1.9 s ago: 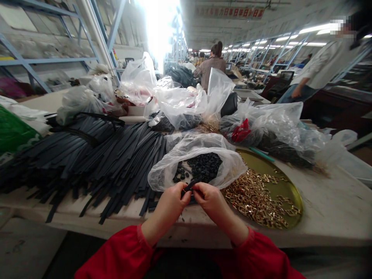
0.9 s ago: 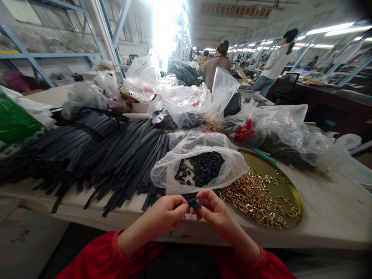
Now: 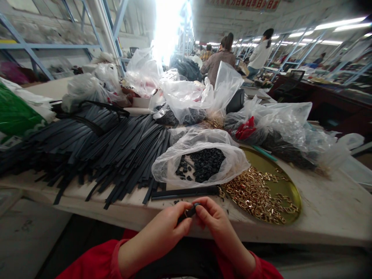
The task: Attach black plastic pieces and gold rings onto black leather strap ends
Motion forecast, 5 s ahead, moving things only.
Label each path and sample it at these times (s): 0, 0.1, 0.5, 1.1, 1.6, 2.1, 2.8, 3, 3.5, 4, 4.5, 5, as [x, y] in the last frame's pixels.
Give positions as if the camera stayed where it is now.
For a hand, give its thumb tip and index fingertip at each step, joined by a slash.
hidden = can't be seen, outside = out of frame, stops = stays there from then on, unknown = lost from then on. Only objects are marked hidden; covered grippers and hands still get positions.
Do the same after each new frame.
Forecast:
black leather strap with plastic keepers and gold ring: [188, 212] [189, 214] [190, 212] [187, 214] [190, 216] [196, 224] [195, 231] [193, 230] [192, 240] [190, 238] [192, 236] [188, 237]
left hand: [190, 218]/[196, 218] [187, 219]/[196, 209] [186, 216]/[194, 202] [190, 214]/[189, 203] [193, 221]/[196, 218] [198, 227]/[200, 224] [198, 227]/[193, 242] [197, 232]/[193, 242] [194, 240]/[192, 257] [190, 243]/[190, 262] [188, 240]/[189, 253] [183, 247]/[190, 250]
right hand: [196, 209]/[192, 209] [197, 208]/[196, 210] [190, 212]/[188, 215] [191, 216]/[191, 214] [197, 210]/[200, 206] [200, 214]/[201, 218] [197, 223]/[199, 228] [196, 225]/[199, 229] [195, 234]/[191, 233] [195, 237]/[188, 234] [200, 225]/[195, 228] [196, 229]/[193, 230]

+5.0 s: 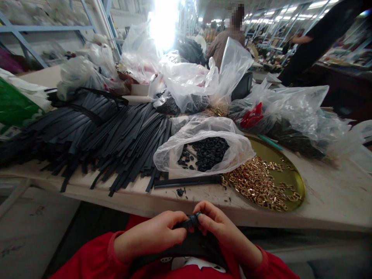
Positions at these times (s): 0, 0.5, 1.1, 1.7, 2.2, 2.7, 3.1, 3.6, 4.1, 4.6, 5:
black leather strap with plastic keepers and gold ring: [190, 222] [190, 221] [189, 227] [187, 267] outside outside [182, 253] [196, 204] [183, 198] [179, 200] [183, 195]
left hand: [186, 232]/[192, 234] [183, 230]/[189, 233] [188, 233]/[185, 243] outside outside outside [181, 266]/[187, 269] [194, 210]/[197, 215] [184, 198]/[183, 204] [174, 201]/[179, 202] [183, 195]/[181, 201]
right hand: [198, 216]/[195, 216] [197, 212]/[196, 213] [196, 219]/[194, 214] [198, 248]/[196, 256] [200, 268]/outside outside/[188, 277] [193, 244]/[193, 234] [200, 205]/[198, 201] [185, 198]/[187, 195] [181, 205]/[179, 199] [185, 196]/[186, 194]

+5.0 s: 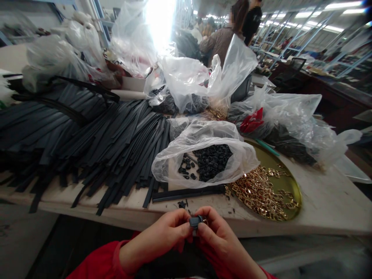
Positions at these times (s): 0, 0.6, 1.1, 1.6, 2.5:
black leather strap with plastic keepers and gold ring: [194, 222] [199, 220] [199, 223] [201, 213] [208, 214]
left hand: [196, 224]/[192, 229] [190, 224]/[191, 228] [197, 221]/[196, 227] [192, 215]/[191, 221] [201, 220]/[199, 229]
right hand: [198, 225]/[196, 218] [208, 223]/[202, 217] [210, 236]/[205, 223] [219, 226]/[220, 224] [208, 214]/[208, 220]

